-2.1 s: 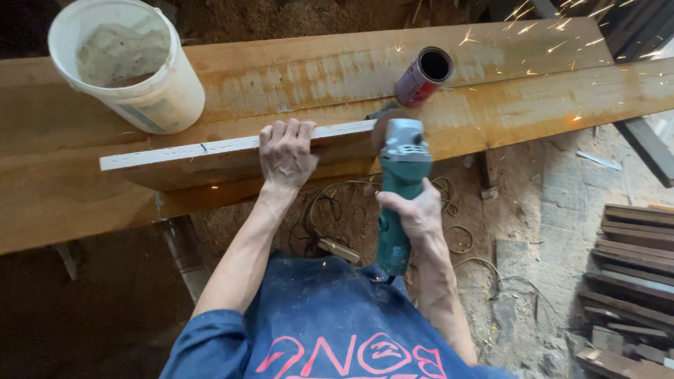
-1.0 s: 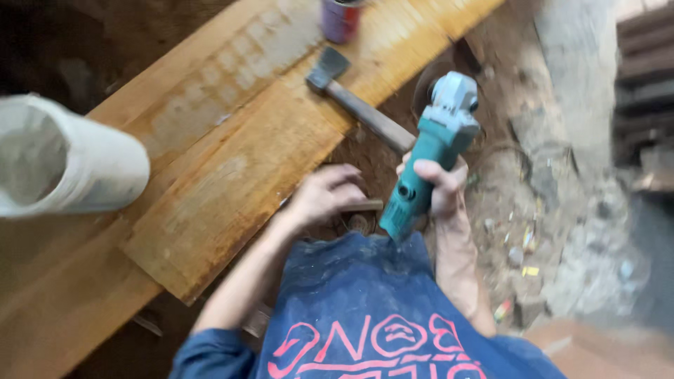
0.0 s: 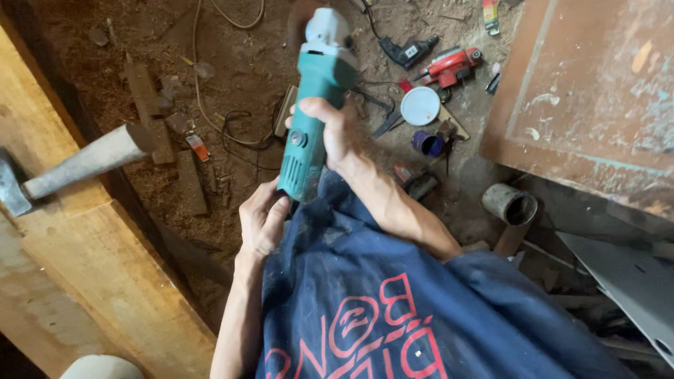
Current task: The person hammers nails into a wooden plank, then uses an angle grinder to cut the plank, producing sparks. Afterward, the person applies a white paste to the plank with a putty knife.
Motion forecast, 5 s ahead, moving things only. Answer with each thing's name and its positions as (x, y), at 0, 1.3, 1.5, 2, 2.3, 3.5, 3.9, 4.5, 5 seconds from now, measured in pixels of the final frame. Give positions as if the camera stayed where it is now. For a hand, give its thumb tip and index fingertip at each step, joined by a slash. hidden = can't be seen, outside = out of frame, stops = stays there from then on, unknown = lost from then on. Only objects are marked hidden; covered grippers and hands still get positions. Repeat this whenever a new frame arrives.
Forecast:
teal angle grinder: (315, 105) (157, 177) (192, 171) (377, 135) (430, 109) (440, 28) stops
white power strip: (285, 112) (285, 112) (285, 112) (285, 112) (285, 112) (285, 112) (285, 112) (336, 104) (327, 95)
dark grey power cord: hidden (347, 155) (418, 145) (419, 183) (419, 203) (403, 72) (390, 104) (419, 151) (358, 111)
left hand: (288, 198)/(286, 176) (189, 199)/(176, 145) (220, 205)/(224, 152) (372, 156)/(368, 147) (364, 185)/(379, 205) (401, 78)/(405, 89) (427, 69)/(434, 78) (351, 119)/(361, 121) (382, 141)/(381, 136)
right hand: (307, 104)/(303, 99) (376, 106)/(385, 113) (430, 91)/(420, 106) (371, 197)/(349, 184) (426, 146)/(395, 137) (427, 45)/(438, 36) (397, 107)/(395, 112) (417, 104)/(419, 118) (427, 121)/(429, 122)

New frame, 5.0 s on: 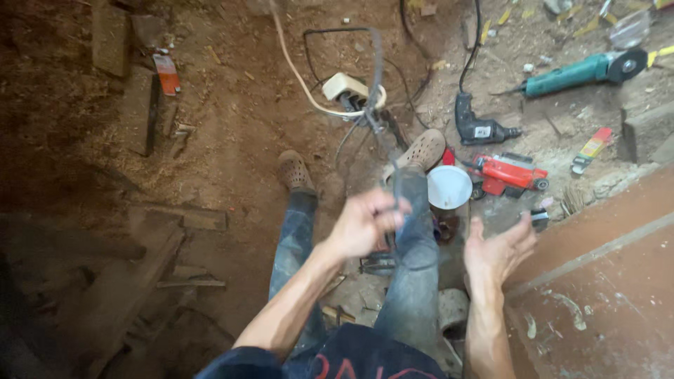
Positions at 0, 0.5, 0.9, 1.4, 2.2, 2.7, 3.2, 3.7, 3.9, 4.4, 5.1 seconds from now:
white power strip: (345, 91) (468, 149) (484, 127) (459, 122) (448, 135) (415, 124) (394, 169) (403, 161) (399, 154) (374, 174) (257, 32)
dark grey power cord: (384, 147) (438, 152) (439, 191) (430, 208) (441, 227) (421, 195) (443, 173) (443, 178) (433, 184) (427, 178) (448, 296)
left hand: (399, 218)/(403, 207) (364, 223)/(351, 195) (407, 134)/(406, 108) (412, 112)/(373, 107) (400, 114)/(376, 114) (380, 129)/(367, 130) (362, 157)/(375, 136) (386, 177)/(376, 187) (396, 162)/(386, 177) (403, 154)/(392, 185) (307, 77)/(269, 78)
right hand: (475, 213)/(473, 210) (451, 173)/(433, 171) (444, 214)/(429, 206) (415, 221)/(402, 216) (414, 248)/(396, 250) (411, 207)/(397, 214) (423, 188)/(408, 194) (432, 202)/(414, 209) (431, 206)/(414, 213) (430, 208)/(414, 215) (460, 318)/(444, 326)

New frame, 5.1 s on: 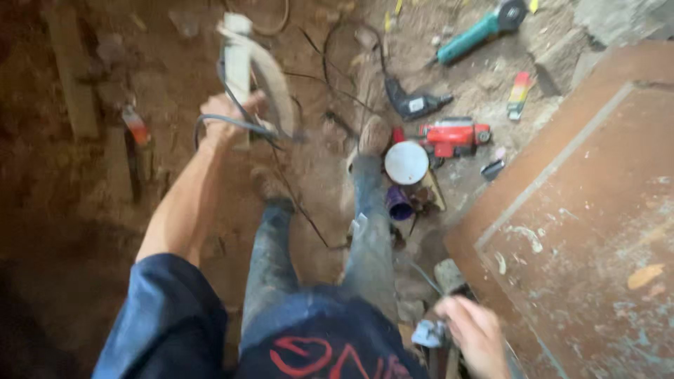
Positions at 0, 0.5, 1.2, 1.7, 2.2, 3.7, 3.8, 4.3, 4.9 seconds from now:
white power strip: (238, 74) (252, 129) (387, 53) (387, 53) hidden hidden hidden hidden hidden
dark grey power cord: (427, 279) outside (523, 88) (413, 163) hidden hidden hidden hidden hidden
left hand: (267, 105)/(241, 114) (291, 147)/(264, 148) (389, 163)/(383, 164) (238, 252)/(239, 240) outside outside outside outside outside
right hand: (445, 300)/(433, 309) outside (486, 131)/(489, 124) (337, 185)/(333, 178) outside outside outside outside outside

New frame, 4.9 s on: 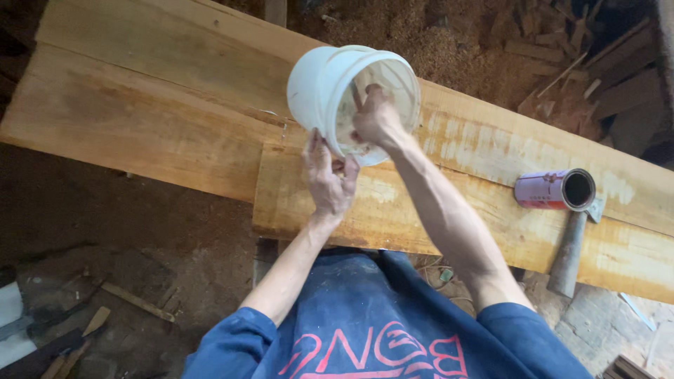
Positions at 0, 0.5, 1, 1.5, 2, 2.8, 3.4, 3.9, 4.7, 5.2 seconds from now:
short wooden plank: (363, 200) (363, 200) (363, 200) (363, 200) (397, 208) (482, 211) (469, 204) (466, 188) stops
white plastic bucket: (353, 103) (355, 107) (342, 85) (343, 74) stops
narrow putty knife: (357, 98) (361, 119) (407, 112) (455, 179) (469, 185) (518, 231) (415, 203) (393, 191) (370, 168) (423, 204)
left hand: (352, 154)/(321, 130) (350, 158)/(319, 131) (317, 108)/(295, 89) (305, 173)/(271, 168) (312, 163)/(289, 172) (379, 198)/(361, 181) (368, 179)/(350, 153) (367, 174)/(349, 151) (364, 179)/(344, 157) (368, 181)/(345, 162)
right hand: (356, 116)/(366, 95) (378, 128)/(377, 129) (426, 145)/(417, 132) (448, 206)/(443, 201) (468, 213)/(463, 208) (503, 249)/(500, 242) (427, 224)/(428, 212) (405, 211)/(405, 197) (372, 207)/(372, 191) (422, 230)/(431, 216)

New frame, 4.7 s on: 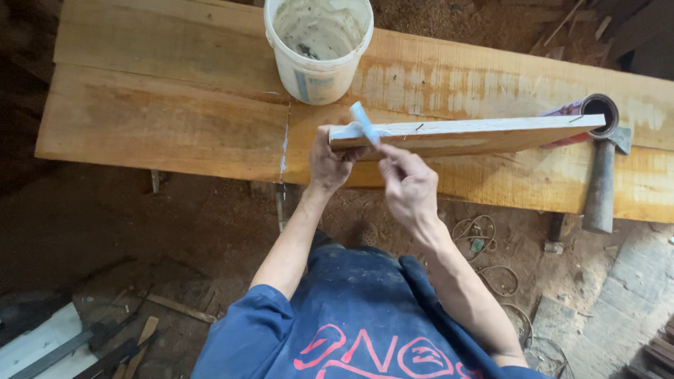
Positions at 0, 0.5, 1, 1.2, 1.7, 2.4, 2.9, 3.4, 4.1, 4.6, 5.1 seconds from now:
short wooden plank: (463, 138) (469, 136) (472, 136) (469, 138) (468, 140) (477, 135) (486, 144) (483, 137) (479, 141) (402, 131) (374, 121)
narrow putty knife: (370, 130) (429, 156) (392, 136) (366, 145) (337, 158) (369, 149) (443, 132) (447, 149) (396, 147) (354, 33) (385, 56)
left hand: (367, 148)/(343, 129) (371, 149)/(346, 134) (374, 151)/(345, 134) (371, 150)/(344, 134) (372, 153)/(344, 136) (375, 152)/(347, 135) (376, 155)/(355, 138) (370, 149)/(353, 137) (366, 146)/(352, 133) (298, 145)/(285, 132) (281, 151)/(262, 137)
right hand: (379, 170)/(376, 154) (434, 183)/(440, 167) (396, 176)/(395, 162) (382, 177)/(379, 162) (376, 173)/(371, 160) (393, 178)/(392, 161) (437, 173)/(440, 157) (463, 181)/(468, 167) (409, 182)/(410, 166) (393, 40)/(388, 36) (339, 42)/(340, 33)

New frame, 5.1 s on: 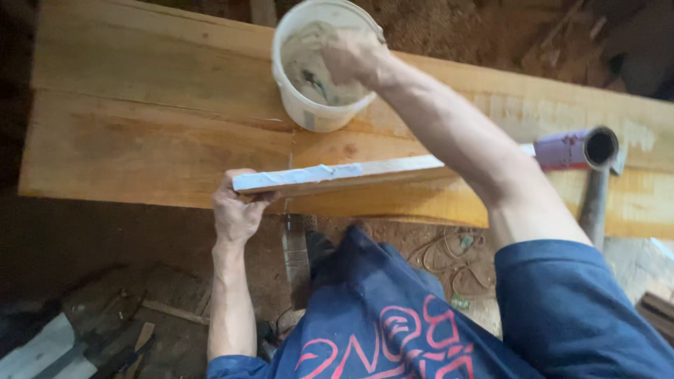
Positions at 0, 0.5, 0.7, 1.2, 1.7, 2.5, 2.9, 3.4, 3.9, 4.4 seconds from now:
short wooden plank: (379, 176) (388, 185) (406, 179) (416, 180) (422, 187) (436, 181) (433, 180) (431, 179) (411, 171) (392, 184)
narrow putty knife: (394, 111) (430, 146) (434, 196) (418, 192) (446, 200) (482, 196) (482, 179) (526, 184) (477, 177) (374, 74)
left hand: (277, 193)/(258, 180) (287, 192)/(263, 177) (308, 190)/(280, 173) (315, 191)/(288, 168) (321, 205)/(303, 150) (342, 186)/(350, 148) (341, 179)/(351, 151) (342, 180)/(351, 150) (348, 178)/(353, 150) (326, 182)/(331, 157)
right hand: (341, 74)/(342, 64) (470, 168)/(461, 156) (458, 219)/(456, 209) (439, 213)/(438, 202) (461, 228)/(458, 217) (497, 221)/(499, 208) (487, 213)/(489, 200) (519, 216)/(521, 203) (491, 208)/(491, 196) (412, 90)/(406, 86)

